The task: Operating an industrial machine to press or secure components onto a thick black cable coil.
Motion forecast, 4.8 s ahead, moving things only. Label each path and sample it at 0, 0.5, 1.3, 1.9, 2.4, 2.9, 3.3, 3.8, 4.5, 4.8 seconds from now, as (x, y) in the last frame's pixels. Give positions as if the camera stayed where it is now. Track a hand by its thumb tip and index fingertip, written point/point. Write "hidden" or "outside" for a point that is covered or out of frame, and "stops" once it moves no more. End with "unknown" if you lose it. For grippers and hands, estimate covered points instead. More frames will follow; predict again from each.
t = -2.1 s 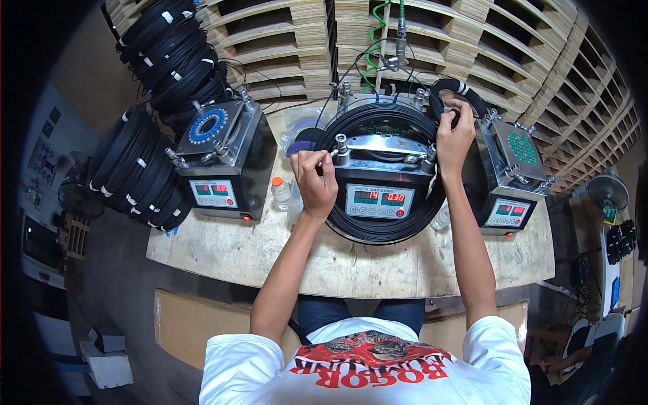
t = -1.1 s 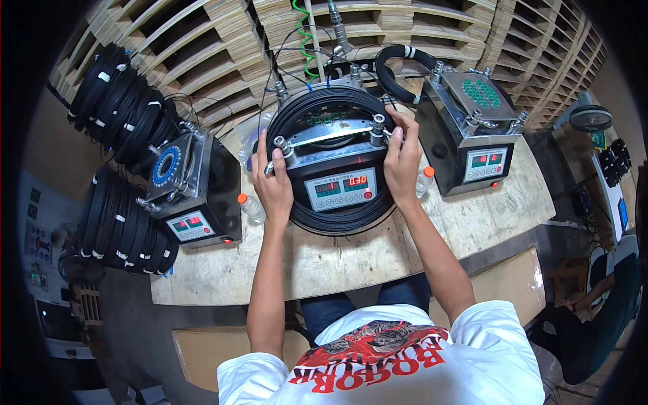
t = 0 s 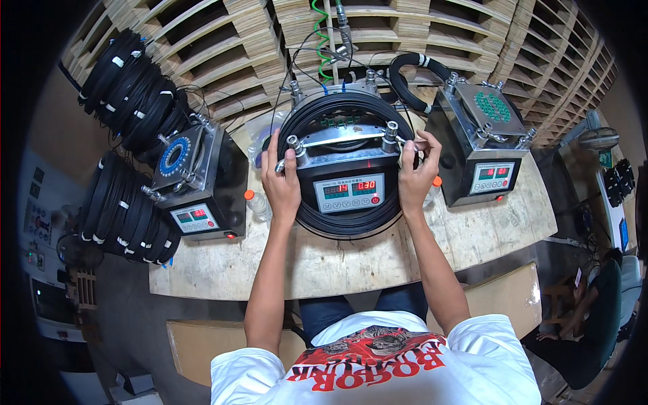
left hand: (291, 149)/(277, 131) (292, 150)/(278, 132) (295, 152)/(277, 133) (294, 156)/(272, 140) (288, 168)/(284, 159) (268, 83)/(273, 91) (286, 90)/(280, 88) (285, 81)/(287, 88) (287, 91)/(281, 88) (298, 95)/(287, 85)
right hand: (411, 143)/(416, 135) (398, 149)/(415, 140) (372, 199)/(381, 157) (405, 158)/(416, 143) (410, 139)/(413, 142) (388, 68)/(387, 70) (376, 71)/(376, 76) (389, 66)/(377, 74) (379, 67)/(376, 71) (382, 69)/(380, 71)

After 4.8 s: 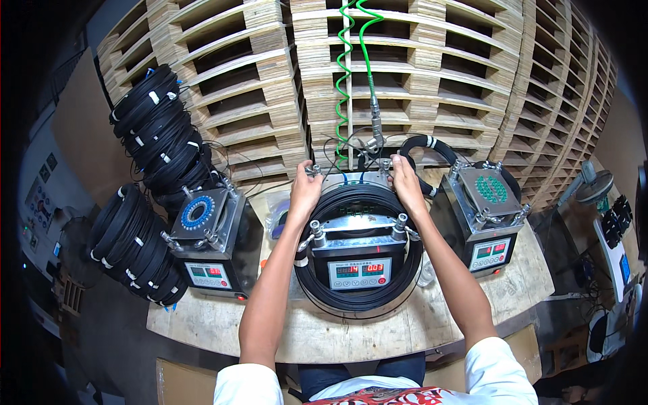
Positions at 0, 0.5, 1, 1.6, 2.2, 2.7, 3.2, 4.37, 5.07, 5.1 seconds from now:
left hand: (320, 176)/(311, 164) (326, 180)/(312, 164) (324, 179)/(311, 160) (316, 182)/(310, 162) (309, 189)/(306, 163) (310, 184)/(306, 164) (315, 177)/(309, 164) stops

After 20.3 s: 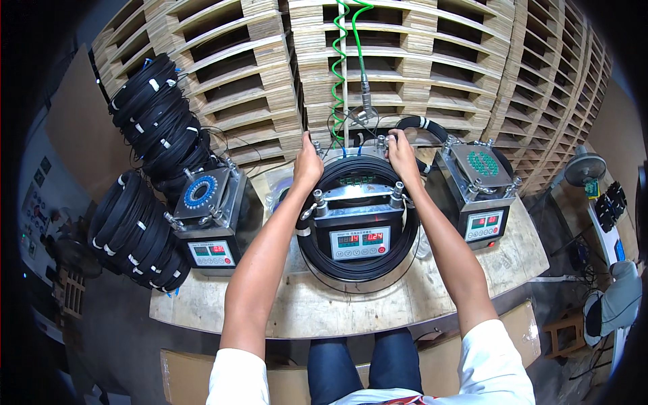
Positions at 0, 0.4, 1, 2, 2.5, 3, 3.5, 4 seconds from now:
left hand: (314, 155)/(305, 132) (312, 157)/(297, 139) (311, 153)/(298, 140) (310, 147)/(299, 141) (309, 150)/(298, 145) (310, 148)/(298, 140) (306, 151)/(295, 142) (309, 153)/(299, 145)

